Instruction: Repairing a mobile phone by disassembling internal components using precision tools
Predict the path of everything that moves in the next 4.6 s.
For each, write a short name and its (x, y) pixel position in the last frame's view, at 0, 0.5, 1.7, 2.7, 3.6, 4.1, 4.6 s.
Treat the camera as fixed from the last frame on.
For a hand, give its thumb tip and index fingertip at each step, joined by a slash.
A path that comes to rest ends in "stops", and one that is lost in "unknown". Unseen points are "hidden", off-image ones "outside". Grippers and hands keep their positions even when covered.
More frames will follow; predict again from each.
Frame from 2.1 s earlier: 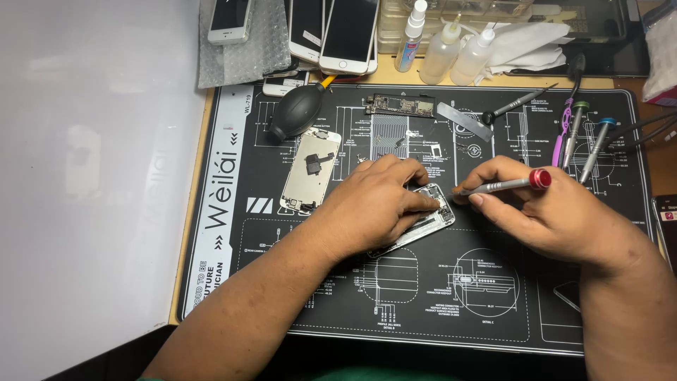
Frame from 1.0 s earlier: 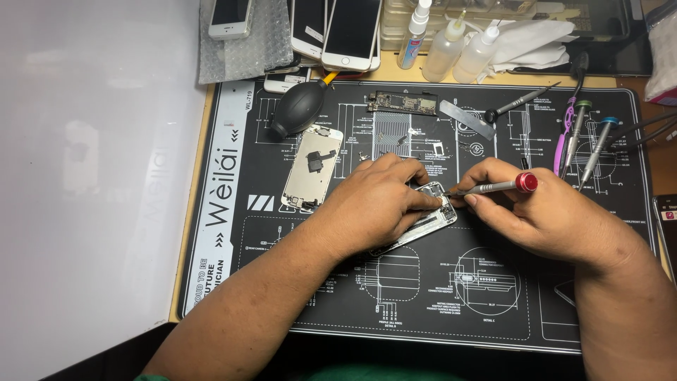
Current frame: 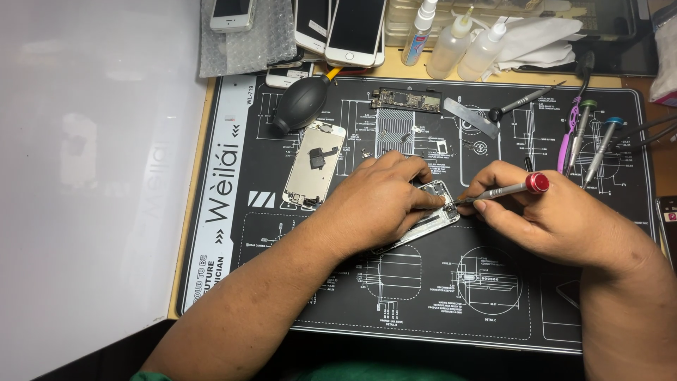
red-capped precision screwdriver: (499, 192) (499, 191) (496, 191) (473, 187) (472, 191) (466, 195) (604, 127)
opened phone housing: (425, 217) (425, 217) (425, 217) (428, 218) (428, 218) (427, 218) (410, 218)
left hand: (433, 216)/(445, 203) (432, 216)/(445, 203) (433, 217)/(446, 204) (432, 216)/(447, 203) (436, 218)/(449, 205) (435, 216)/(446, 205) (367, 115)/(369, 119)
right hand: (484, 207)/(467, 205) (481, 205)/(467, 205) (477, 211)/(472, 202) (483, 200)/(474, 152) (483, 197)/(470, 155) (477, 200)/(466, 163) (599, 136)/(579, 138)

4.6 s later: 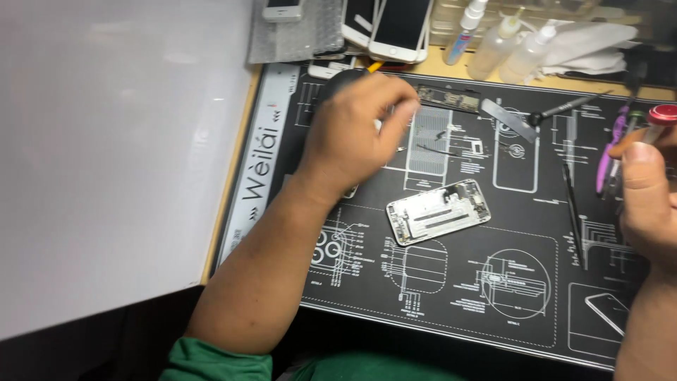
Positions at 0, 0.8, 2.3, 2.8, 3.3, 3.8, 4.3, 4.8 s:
red-capped precision screwdriver: (652, 134) (578, 141) (530, 161) (529, 165) (528, 167) (529, 168) (524, 175) (496, 207)
opened phone housing: (438, 212) (438, 212) (455, 214) (462, 214) (466, 213) (472, 209) (471, 208) (461, 210)
small black speaker module: (366, 150) (377, 159) (476, 186) (479, 186) hidden hidden hidden hidden
left hand: (411, 103)/(411, 108) (368, 169)/(360, 159) (470, 180)/(471, 178) (472, 188)/(469, 181) (476, 195)/(480, 184) (475, 192)/(460, 193) (465, 209)/(468, 188) (445, 206)/(446, 201)
right hand: (645, 143)/(623, 145) (577, 157)/(609, 85) (545, 178)/(523, 135) (541, 180)/(519, 135) (538, 181)/(519, 135) (537, 184)/(520, 133) (525, 191)/(506, 147) (492, 210)/(471, 192)

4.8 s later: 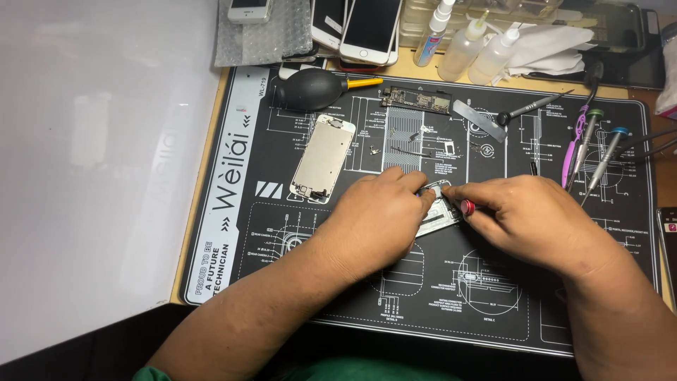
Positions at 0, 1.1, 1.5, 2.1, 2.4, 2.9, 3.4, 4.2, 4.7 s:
red-capped precision screwdriver: (470, 207) (467, 209) (523, 175) (533, 175) (580, 161) (547, 152) (542, 155) (536, 154) (540, 151)
left hand: (421, 210)/(421, 204) (424, 210)/(430, 198) (430, 206)/(426, 200) (448, 227)/(429, 198) (440, 237)/(431, 196) (442, 237)/(436, 193) (444, 235)/(434, 195) (445, 236)/(432, 199) (445, 235)/(431, 200)
right hand: (466, 211)/(446, 194) (468, 214)/(441, 192) (502, 180)/(489, 156) (511, 181)/(511, 197) (535, 163)/(530, 159) (517, 156)/(512, 155) (512, 160)/(509, 157) (507, 158)/(504, 156) (509, 153)/(505, 154)

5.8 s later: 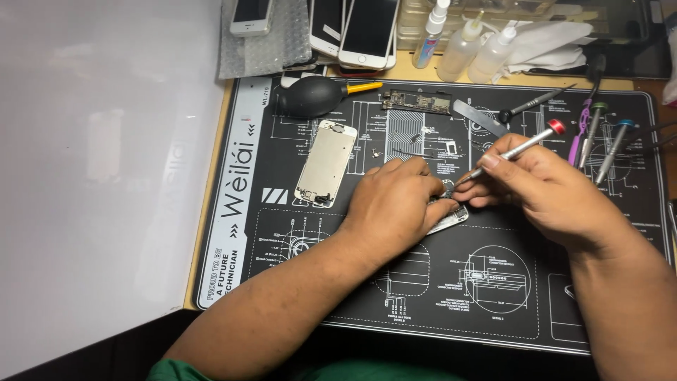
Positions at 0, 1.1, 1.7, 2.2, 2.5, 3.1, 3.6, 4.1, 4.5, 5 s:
right hand: (486, 161)/(481, 170) (477, 168)/(469, 179) (478, 170)/(469, 182) (477, 173)/(465, 181) (477, 174)/(465, 182) (481, 171)/(472, 179) (478, 174)/(464, 183) stops

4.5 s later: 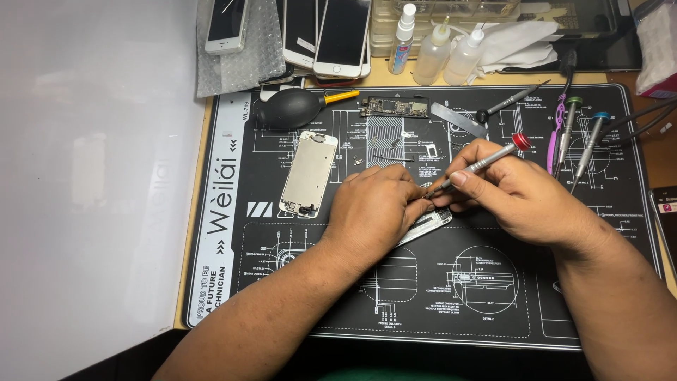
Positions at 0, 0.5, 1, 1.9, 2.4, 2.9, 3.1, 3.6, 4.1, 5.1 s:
red-capped precision screwdriver: (479, 165) (481, 165) (487, 163) (488, 170) (482, 173) (462, 172) (457, 175) (447, 184) (446, 185) (515, 141)
opened phone housing: (425, 222) (425, 221) (427, 220) (431, 210) (431, 210) (431, 211) (432, 211) (431, 210) (432, 211) (401, 216)
left hand: (431, 206)/(420, 200) (429, 203)/(420, 202) (433, 206)/(421, 199) (439, 241)/(421, 201) (438, 239)/(421, 201) (438, 240)/(421, 203) (437, 239)/(423, 199) (435, 238)/(422, 198) (437, 237)/(422, 200) outside
right hand: (456, 177)/(442, 187) (457, 176)/(442, 187) (464, 172)/(457, 179) (463, 180)/(454, 193) (457, 188)/(456, 191) (449, 201)/(468, 114) (452, 193)/(454, 134) (455, 186)/(448, 145) (451, 194)/(441, 150) (508, 144)/(546, 77)

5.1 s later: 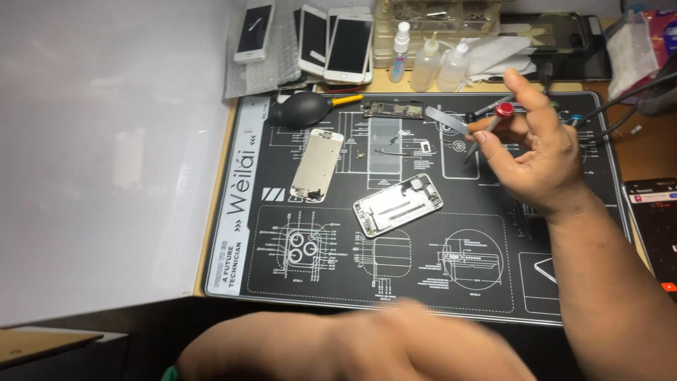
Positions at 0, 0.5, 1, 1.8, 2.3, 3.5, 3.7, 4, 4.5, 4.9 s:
red-capped precision screwdriver: (488, 130) (468, 134) (483, 143) (475, 133) (450, 129) (478, 136) (478, 139) (475, 141) (481, 136) (468, 144)
right hand: (483, 134)/(507, 76) (464, 144)/(481, 78) (465, 159)/(463, 156) (453, 143)/(451, 134) (432, 141)/(430, 133) (447, 136)/(446, 126) (445, 142)/(444, 132) (443, 144)/(441, 133) (455, 145)/(457, 152) (445, 150)/(451, 164)

